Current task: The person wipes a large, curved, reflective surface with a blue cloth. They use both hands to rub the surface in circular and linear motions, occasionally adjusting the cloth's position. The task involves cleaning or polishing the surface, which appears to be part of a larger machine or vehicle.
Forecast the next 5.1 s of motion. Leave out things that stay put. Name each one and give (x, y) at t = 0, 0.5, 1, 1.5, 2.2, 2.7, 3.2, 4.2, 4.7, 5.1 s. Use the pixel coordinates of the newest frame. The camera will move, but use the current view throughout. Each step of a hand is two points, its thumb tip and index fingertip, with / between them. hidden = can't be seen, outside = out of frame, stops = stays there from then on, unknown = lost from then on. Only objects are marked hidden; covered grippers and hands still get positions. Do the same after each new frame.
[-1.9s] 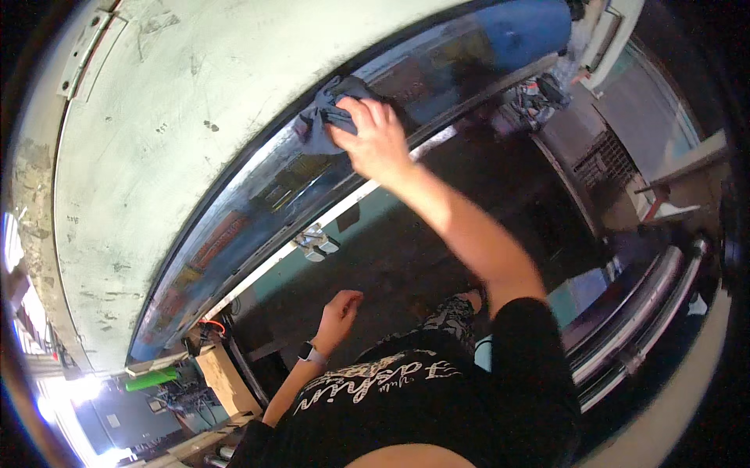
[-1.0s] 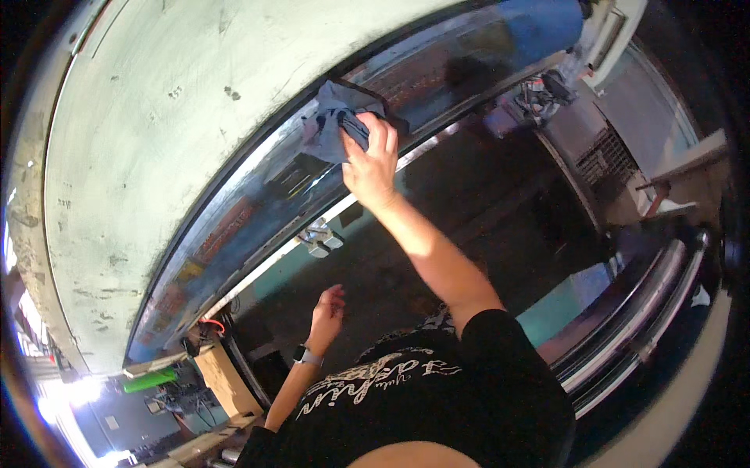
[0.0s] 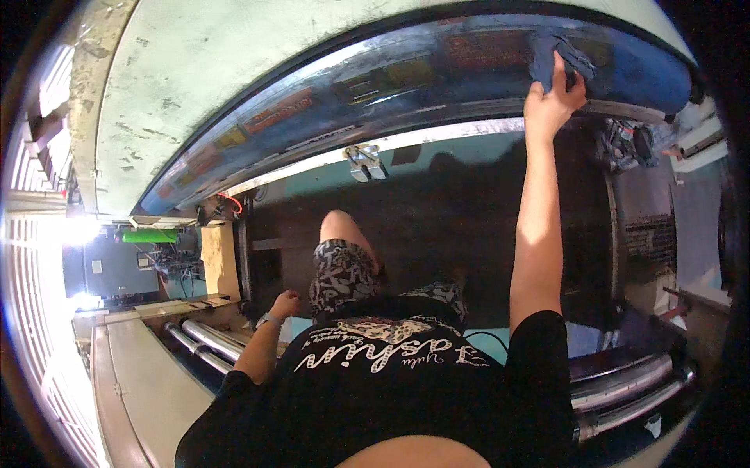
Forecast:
blue cloth: (558, 61) (438, 69) (310, 124) (372, 81) (362, 84) (354, 85) (381, 122) (528, 72) (604, 78) (447, 54)
left hand: (299, 297)/(302, 295) (324, 203)/(328, 196) (345, 213)/(334, 203) (345, 221)/(334, 208) (354, 216)/(342, 202) (354, 222)/(338, 206) (358, 226)/(345, 203) (347, 224)/(339, 205) (341, 221)/(334, 203) (339, 213)/(331, 198)
right hand: (541, 81)/(555, 53) (453, 98)/(443, 72) (318, 148)/(303, 136) (378, 112)/(360, 87) (371, 120)/(352, 98) (363, 118)/(344, 100) (396, 149)/(384, 126) (507, 92)/(531, 73) (581, 86)/(611, 84) (425, 87)/(430, 65)

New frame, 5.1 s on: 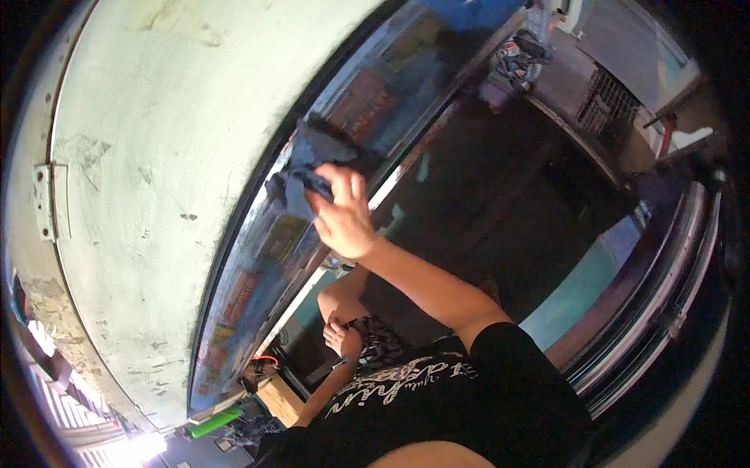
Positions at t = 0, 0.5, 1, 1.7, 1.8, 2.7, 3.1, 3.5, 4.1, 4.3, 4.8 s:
blue cloth: (309, 170) (384, 164) (395, 200) (421, 164) (404, 154) (381, 242) (400, 251) (394, 237) (415, 241) (429, 237) (440, 231)
left hand: (348, 328)/(333, 321) (361, 283)/(355, 271) (394, 241)/(380, 230) (338, 255)/(335, 260) (353, 248)/(347, 242) (353, 243)/(356, 225) (348, 241)/(359, 232) (364, 237)/(388, 223) (391, 242)/(395, 224) (395, 228)/(414, 210) (418, 220)/(414, 207)
right hand: (318, 211)/(304, 194) (414, 169)/(398, 147) (418, 205)/(410, 191) (426, 138)/(433, 127) (411, 144)/(418, 130) (456, 176)/(462, 162) (417, 243)/(400, 234) (419, 256)/(414, 224) (438, 270)/(449, 194) (458, 270)/(444, 199) (450, 241)/(467, 203)

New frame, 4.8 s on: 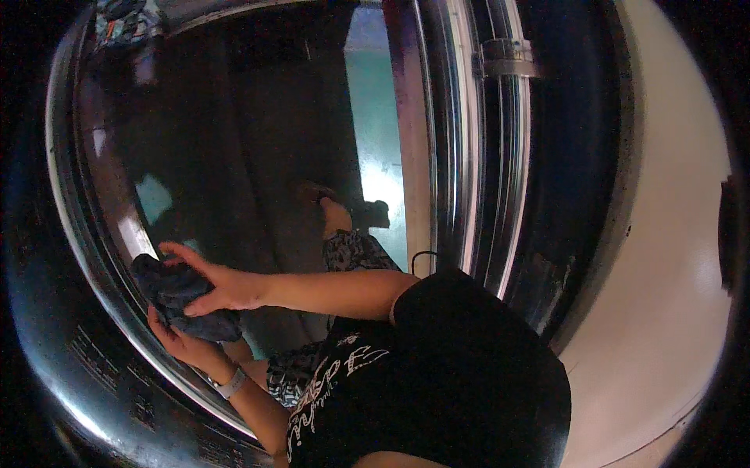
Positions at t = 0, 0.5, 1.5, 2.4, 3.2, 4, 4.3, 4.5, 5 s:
blue cloth: (184, 300) (181, 291) hidden hidden hidden (72, 194) (83, 257) (66, 170) (46, 185)
left hand: (166, 313)/(155, 303) (183, 306)/(156, 301) (249, 346)/(238, 341) (254, 346)/(246, 341) (264, 343)/(258, 338) (270, 344)/(263, 339) (281, 344)/(274, 339) (286, 355)/(278, 350) (322, 358)/(319, 354)
right hand: (190, 316)/(161, 254) (178, 304)/(154, 258) unknown

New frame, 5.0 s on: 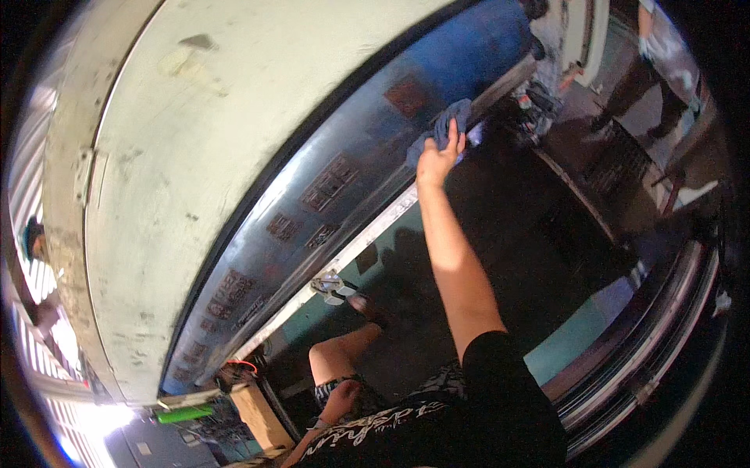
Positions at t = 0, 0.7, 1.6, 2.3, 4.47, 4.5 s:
blue cloth: (441, 132) (313, 217) (325, 222) (322, 203) (300, 267) (308, 270)
left hand: (356, 389)/(357, 386) (349, 378)/(350, 373) (320, 381)/(323, 377) (313, 367)/(313, 362) (314, 380)/(317, 375) (313, 380)/(315, 375)
right hand: (428, 141)/(451, 119) (320, 250)/(305, 218) (321, 251)/(317, 223) (343, 226)/(316, 207) (310, 286)/(298, 266) (314, 292)/(304, 273)

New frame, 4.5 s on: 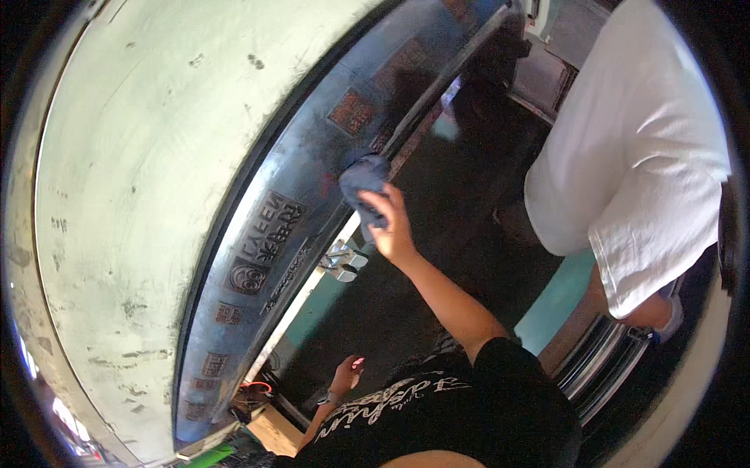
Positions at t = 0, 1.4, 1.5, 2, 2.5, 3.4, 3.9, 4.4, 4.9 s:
blue cloth: (366, 191) (397, 169) (405, 139) (398, 146) (383, 166) (369, 186) (383, 176) (375, 217) (325, 330)
left hand: (357, 363)/(357, 356) (355, 362)/(355, 356) (351, 360)/(350, 353) (352, 358)/(351, 352) (354, 367)/(354, 359) (367, 358)/(368, 353) (371, 367)/(372, 363) (378, 336)/(377, 331) (307, 333)/(324, 306)
right hand: (373, 222)/(365, 191) (385, 191)/(405, 155) (381, 166)/(404, 135) (370, 169)/(399, 136) (364, 183)/(384, 153) (362, 189)/(373, 164) (372, 195)/(385, 160) (383, 219)/(372, 208) (329, 334)/(317, 318)

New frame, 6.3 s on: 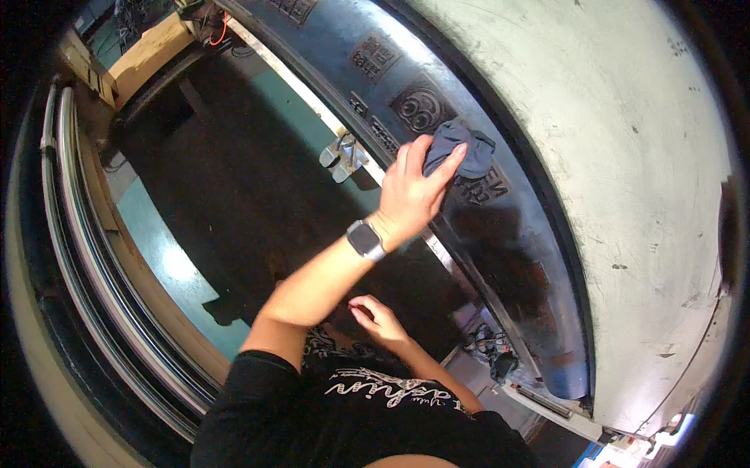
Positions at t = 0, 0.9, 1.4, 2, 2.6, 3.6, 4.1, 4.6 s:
blue cloth: (459, 151) (426, 106) (412, 88) (414, 151) (353, 212) (354, 209) (346, 228) (288, 216)
left hand: (434, 182)/(467, 148) (435, 138)/(442, 110) (391, 99)/(403, 74) (401, 175)/(369, 110) (321, 224)/(319, 195) (303, 228)/(303, 228) (313, 225)/(307, 223) (188, 224)/(191, 223)
right hand: (353, 312)/(352, 304) (361, 320)/(361, 311) (367, 329)/(366, 321) (411, 284)/(407, 276) (410, 200)/(409, 199) (404, 193)/(408, 191) (388, 186)/(392, 187) (460, 164)/(457, 168)

